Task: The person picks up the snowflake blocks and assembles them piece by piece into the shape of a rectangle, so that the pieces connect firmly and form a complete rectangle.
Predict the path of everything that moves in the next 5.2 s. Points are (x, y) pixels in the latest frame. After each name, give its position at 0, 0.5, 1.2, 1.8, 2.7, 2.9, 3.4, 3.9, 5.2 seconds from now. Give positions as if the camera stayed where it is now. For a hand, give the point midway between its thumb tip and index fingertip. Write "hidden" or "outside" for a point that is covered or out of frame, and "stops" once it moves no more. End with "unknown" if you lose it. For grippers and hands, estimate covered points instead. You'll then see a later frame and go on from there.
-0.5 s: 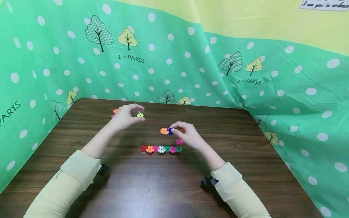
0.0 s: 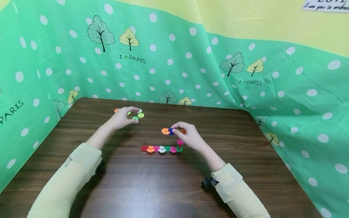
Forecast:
green snowflake block: (135, 118) (135, 118) (135, 124) (134, 124) (137, 120) (137, 120) (144, 122) (151, 125) (159, 131)
left hand: (143, 116) (142, 120) (140, 124) (139, 126) (143, 121) (144, 120) (151, 122) (158, 125) (165, 131)

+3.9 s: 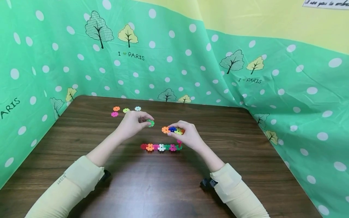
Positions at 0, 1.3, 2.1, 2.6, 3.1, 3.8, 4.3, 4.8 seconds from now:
green snowflake block: (151, 123) (159, 129) stops
left hand: (157, 123) (165, 129) (166, 129) (167, 130) (167, 130) (143, 120) (129, 115) (123, 115)

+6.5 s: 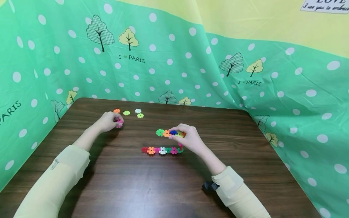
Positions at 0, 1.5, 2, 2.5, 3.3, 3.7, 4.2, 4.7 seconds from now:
pink snowflake block: (119, 124) (146, 127) (151, 133) (152, 134) (154, 135) (156, 135) stops
left hand: (126, 124) (151, 125) (156, 130) (158, 132) (160, 132) (162, 132) (162, 132) (152, 124)

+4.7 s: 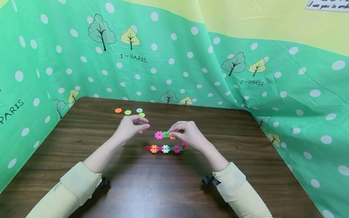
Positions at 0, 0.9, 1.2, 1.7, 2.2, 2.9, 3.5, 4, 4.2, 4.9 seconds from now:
yellow-green snowflake block: (142, 114) (142, 114) (142, 114) (142, 115) (138, 121) (135, 123) (134, 124) (140, 122) (143, 122) (149, 126)
left hand: (153, 124) (146, 116) (145, 118) (146, 118) (145, 121) (141, 125) (141, 125) (146, 122) (148, 123) (153, 127)

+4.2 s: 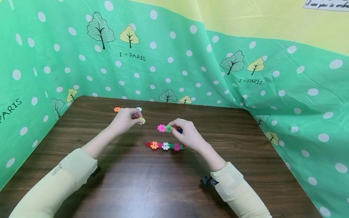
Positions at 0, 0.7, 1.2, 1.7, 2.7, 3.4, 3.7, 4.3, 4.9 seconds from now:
multicolored snowflake block frame: (171, 142) (170, 141) (169, 141) (169, 140) (169, 140) (170, 141) (172, 140) (176, 140) (179, 143)
green snowflake block: (168, 128) (168, 128) (167, 127) (167, 127) (167, 127) (167, 127) (170, 126) (174, 124) (178, 124)
pink snowflake block: (161, 128) (160, 128) (160, 128) (160, 128) (161, 128) (161, 127) (164, 124) (170, 119) (174, 119)
yellow-green snowflake block: (142, 121) (148, 124) (154, 127) (154, 126) (155, 124) (155, 124) (158, 121) (165, 115) (170, 114)
left hand: (147, 122) (152, 125) (157, 128) (158, 128) (160, 127) (157, 124) (149, 116) (138, 113) (135, 114)
right hand: (174, 129) (169, 129) (168, 129) (168, 129) (168, 130) (170, 128) (173, 125) (177, 121) (181, 121)

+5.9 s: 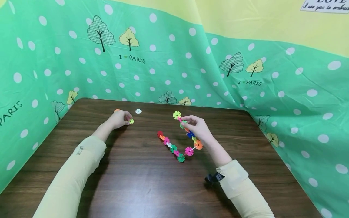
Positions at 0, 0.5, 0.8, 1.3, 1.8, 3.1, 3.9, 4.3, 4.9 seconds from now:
multicolored snowflake block frame: (182, 144) (182, 146) (181, 148) (180, 148) (172, 148) (160, 148) (158, 149) stops
green snowflake block: (183, 125) (187, 128) (186, 130) (185, 131) (180, 132) (170, 132) (168, 132) (169, 133) (170, 138)
pink snowflake block: (181, 120) (185, 122) (184, 125) (183, 126) (179, 127) (170, 126) (168, 127) (169, 127) (170, 132)
yellow-green snowflake block: (177, 115) (181, 117) (181, 120) (180, 121) (177, 121) (170, 120) (168, 121) (168, 121) (170, 125)
yellow-green snowflake block: (131, 121) (131, 122) (130, 123) (129, 122) (135, 118) (159, 120) (162, 121) (163, 121) (165, 125)
left hand: (135, 121) (134, 123) (133, 124) (134, 122) (140, 117) (164, 120) (168, 121) (168, 122) (171, 126)
right hand: (186, 122) (191, 124) (190, 126) (190, 124) (187, 124) (176, 124) (174, 124) (175, 121) (177, 124)

